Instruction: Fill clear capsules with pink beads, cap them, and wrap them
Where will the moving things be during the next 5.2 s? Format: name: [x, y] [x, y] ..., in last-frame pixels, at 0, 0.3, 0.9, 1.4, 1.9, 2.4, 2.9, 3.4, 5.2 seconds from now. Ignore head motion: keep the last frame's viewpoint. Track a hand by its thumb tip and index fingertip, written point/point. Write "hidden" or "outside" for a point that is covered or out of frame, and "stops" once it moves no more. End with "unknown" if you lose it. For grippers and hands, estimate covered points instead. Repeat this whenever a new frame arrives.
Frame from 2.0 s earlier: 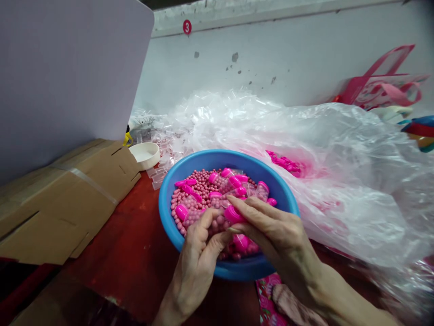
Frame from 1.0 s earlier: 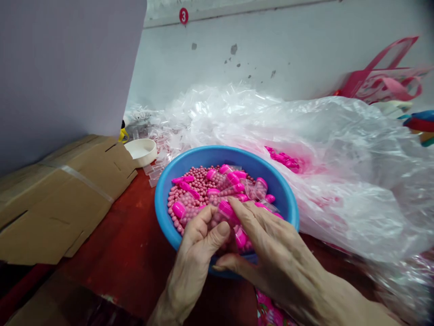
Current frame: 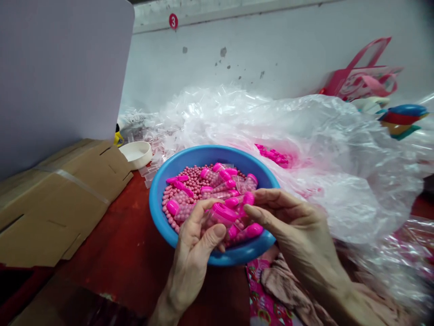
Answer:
bead-filled clear capsule with pink caps: [218, 219] [216, 218] [215, 225] [216, 255] [201, 297] [202, 300] [199, 323] [205, 311] hidden
left hand: [223, 220]/[221, 203] [217, 222]/[217, 193] [222, 222]/[229, 208] [230, 266]/[224, 232] [224, 312]/[216, 289] [220, 308]/[212, 279] [207, 319]/[213, 314] outside/[211, 289] [264, 319]/[265, 298]
right hand: [245, 209]/[247, 203] [217, 239]/[222, 198] [214, 237]/[226, 198] [222, 265]/[220, 215] [220, 294]/[215, 256] [209, 301]/[201, 257] [201, 322]/[197, 249] [207, 322]/[204, 271] [235, 276]/[223, 265]

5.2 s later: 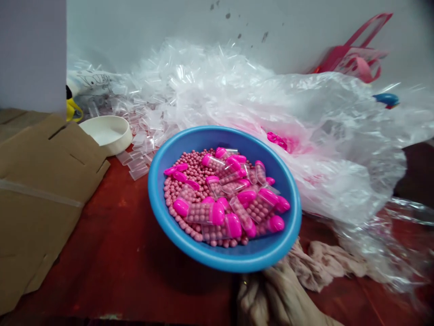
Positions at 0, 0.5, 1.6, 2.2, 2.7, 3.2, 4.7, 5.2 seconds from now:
bead-filled clear capsule with pink caps: hidden [272, 293] [282, 243] [288, 232] hidden hidden hidden hidden
left hand: [284, 299]/[282, 280] [283, 301]/[283, 306] [316, 250]/[286, 251] [316, 239]/[272, 230] [181, 176]/[182, 179] [177, 168]/[183, 173] [153, 170]/[148, 161] unknown
right hand: [257, 269]/[240, 258] [272, 273]/[255, 277] [319, 236]/[284, 227] [337, 231]/[294, 244] [260, 170]/[240, 173] [188, 168]/[188, 177] [225, 148]/[223, 148] unknown

